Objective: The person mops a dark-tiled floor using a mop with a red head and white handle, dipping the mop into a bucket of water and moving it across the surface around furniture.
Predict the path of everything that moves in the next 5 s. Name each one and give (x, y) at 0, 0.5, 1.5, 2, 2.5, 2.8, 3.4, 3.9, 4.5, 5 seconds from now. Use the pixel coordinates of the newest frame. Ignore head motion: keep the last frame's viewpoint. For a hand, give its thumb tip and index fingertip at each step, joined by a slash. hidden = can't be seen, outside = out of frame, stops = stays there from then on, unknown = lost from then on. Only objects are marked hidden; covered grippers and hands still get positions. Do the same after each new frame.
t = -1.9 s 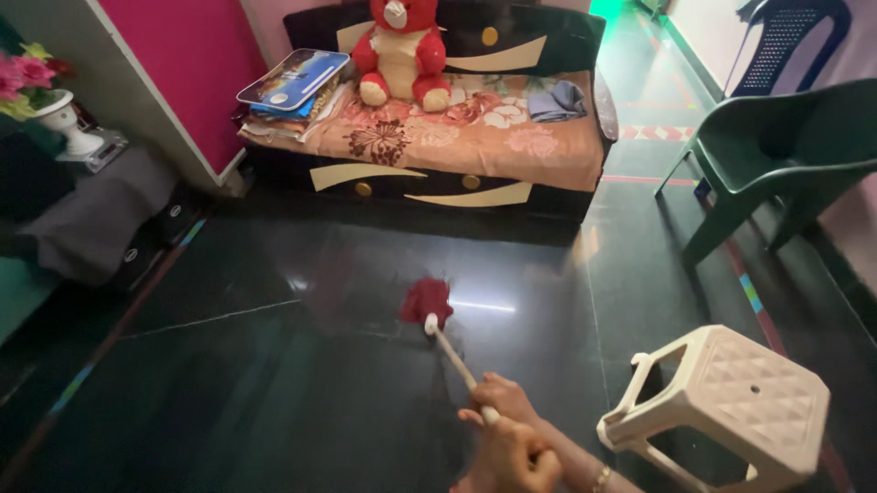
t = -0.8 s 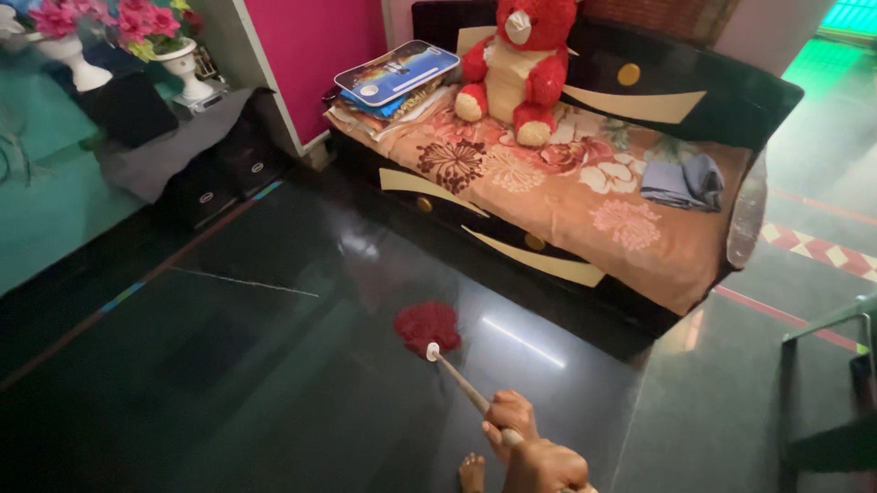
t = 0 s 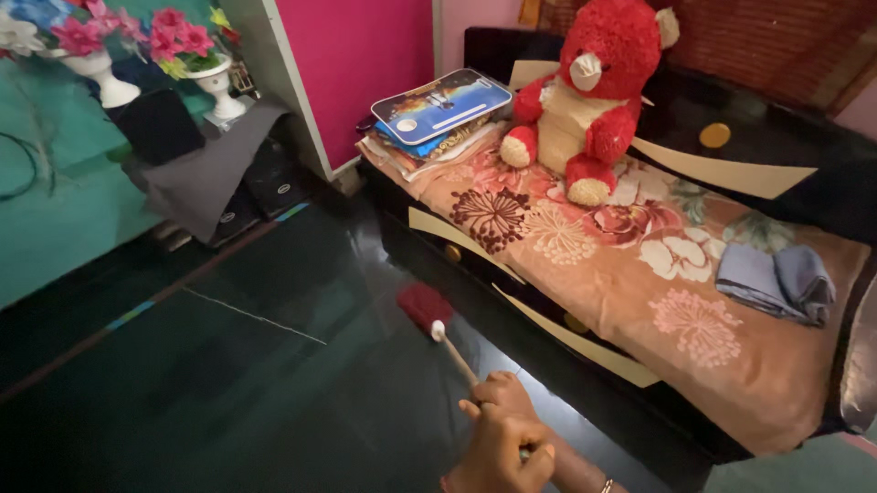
red string mop with white handle: (445, 342) (473, 272) (621, 320) (535, 442) (610, 479) (718, 458) outside (699, 477) outside outside
left hand: (536, 446)/(527, 443) (543, 347)/(533, 355) (672, 356)/(656, 360) outside outside outside outside outside outside outside
right hand: (461, 411)/(484, 409) (480, 339)/(487, 336) (591, 376)/(586, 356) (528, 484)/(537, 485) (595, 458)/(603, 481) (643, 470)/(644, 475) outside outside/(621, 492) outside outside

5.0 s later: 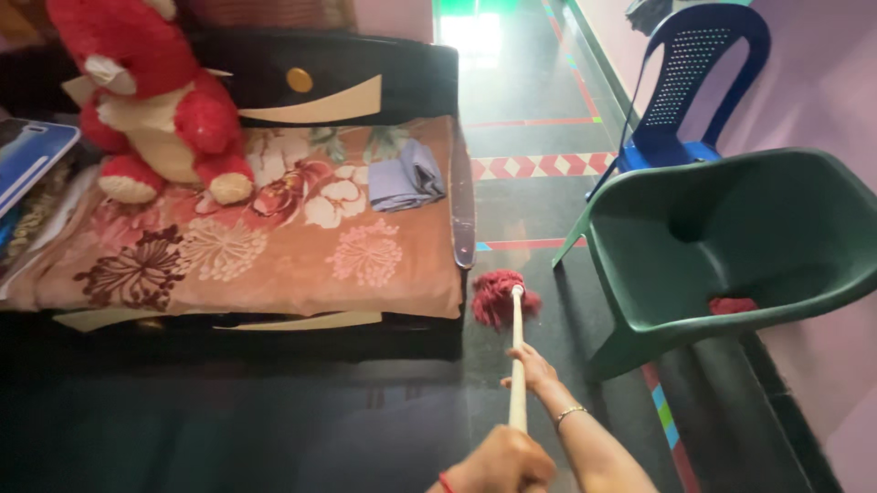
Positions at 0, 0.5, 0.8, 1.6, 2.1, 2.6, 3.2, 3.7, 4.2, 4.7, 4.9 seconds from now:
red string mop with white handle: (518, 326) (522, 313) (514, 240) (524, 157) (546, 119) (607, 120) (594, 106) (636, 101) (610, 110) (603, 150) (583, 195)
left hand: (536, 476)/(527, 482) (608, 382)/(569, 382) (588, 321)/(563, 321) (568, 163)/(551, 170) (594, 158)/(582, 162) (638, 121)/(609, 129) (611, 132)/(601, 138) (660, 84)/(635, 100) (619, 145)/(613, 149) (606, 197)/(597, 190) (597, 230)/(585, 231)
right hand: (501, 374)/(509, 355) (513, 341)/(520, 339) (514, 281)/(525, 284) (503, 200)/(521, 204) (535, 169)/(541, 171) (560, 169)/(574, 172) (564, 156)/(570, 160) (584, 147)/(596, 156) (584, 159)/(582, 165) (564, 207)/(570, 201) (538, 251)/(545, 249)

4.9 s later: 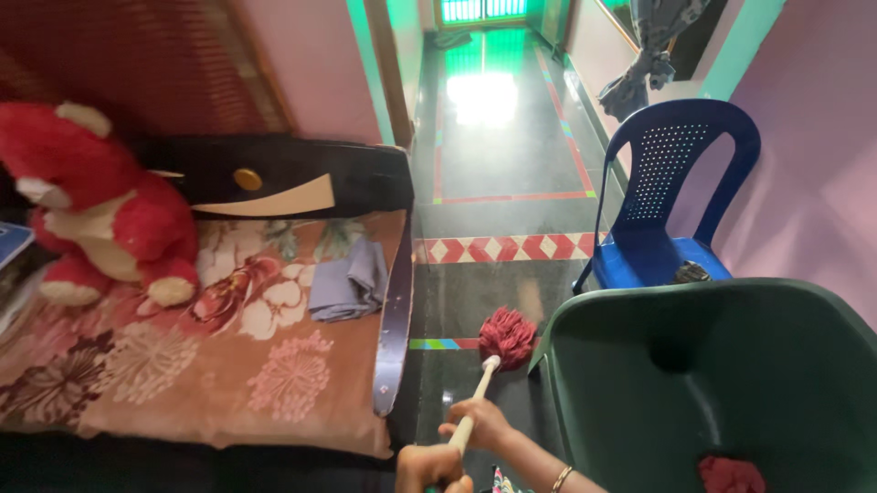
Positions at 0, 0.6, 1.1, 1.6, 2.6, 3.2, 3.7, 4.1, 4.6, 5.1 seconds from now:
red string mop with white handle: (486, 375) outside outside outside outside outside outside outside outside outside
left hand: (463, 472)/(447, 472) outside outside outside outside outside outside outside outside outside
right hand: (444, 430)/(456, 424) outside outside outside outside outside outside outside outside outside

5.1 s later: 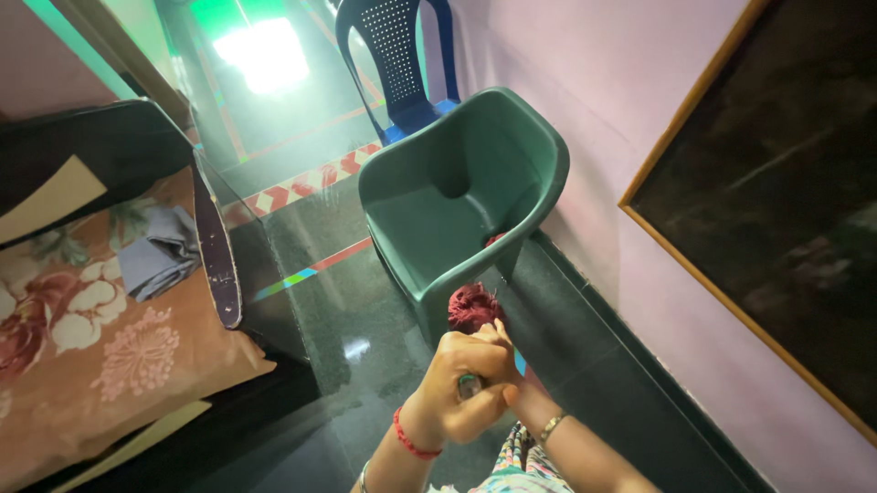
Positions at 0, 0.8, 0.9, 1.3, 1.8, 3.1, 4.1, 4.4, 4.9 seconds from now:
red string mop with white handle: (477, 315) (541, 354) (560, 347) (608, 265) (682, 360) (584, 371) outside (639, 473) outside
left hand: (514, 396)/(488, 394) (564, 322)/(537, 352) (590, 320)/(558, 347) (647, 363)/(628, 361) (645, 340)/(604, 348) (526, 383)/(520, 403) outside (538, 405)/(527, 383) (648, 442)/(640, 432)
right hand: (461, 355)/(471, 350) (516, 350)/(522, 354) (530, 344)/(534, 347) (559, 303)/(566, 309) (589, 361)/(599, 367) (507, 384)/(512, 387) outside (555, 399)/(558, 411) (651, 439)/(642, 461)

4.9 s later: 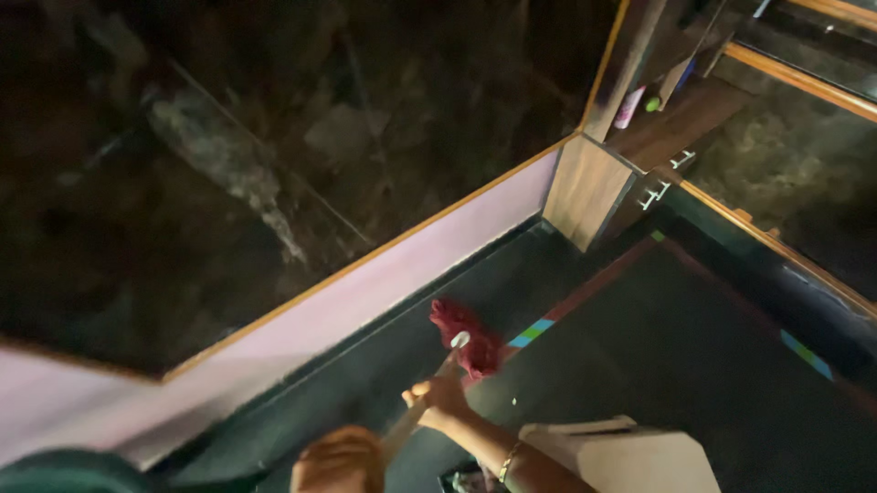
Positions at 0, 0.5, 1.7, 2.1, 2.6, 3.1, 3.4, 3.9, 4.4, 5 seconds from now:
red string mop with white handle: (452, 356) (529, 226) (539, 221) (540, 220) (548, 211) (586, 256) (565, 318) outside outside (670, 488)
left hand: (382, 469)/(373, 475) (499, 328)/(494, 317) (554, 267)/(541, 265) (550, 274)/(539, 270) (539, 280)/(533, 277) (545, 315)/(533, 310) (513, 430)/(510, 418) outside outside outside
right hand: (407, 393)/(426, 401) (493, 288)/(502, 282) (526, 251)/(529, 250) (531, 245)/(529, 248) (517, 252)/(525, 250) (538, 291)/(551, 296) (510, 351)/(521, 354) outside outside outside

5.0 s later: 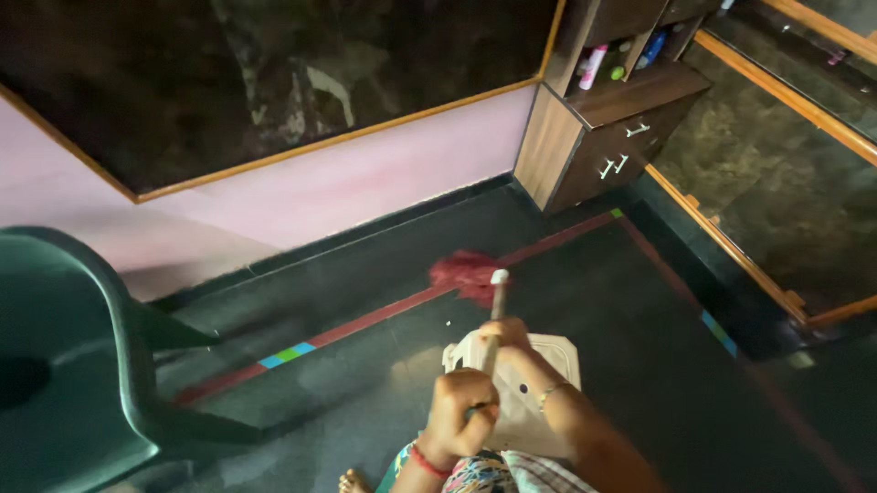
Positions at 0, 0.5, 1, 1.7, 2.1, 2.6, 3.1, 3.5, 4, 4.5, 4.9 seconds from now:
red string mop with white handle: (497, 301) (557, 313) (370, 406) (443, 442) outside outside outside outside outside outside outside
left hand: (490, 413)/(484, 413) (535, 414)/(529, 411) outside outside outside outside outside outside outside outside outside
right hand: (478, 342)/(485, 342) (511, 344)/(519, 345) (376, 457)/(388, 450) (428, 482)/(441, 471) outside outside outside outside outside outside outside

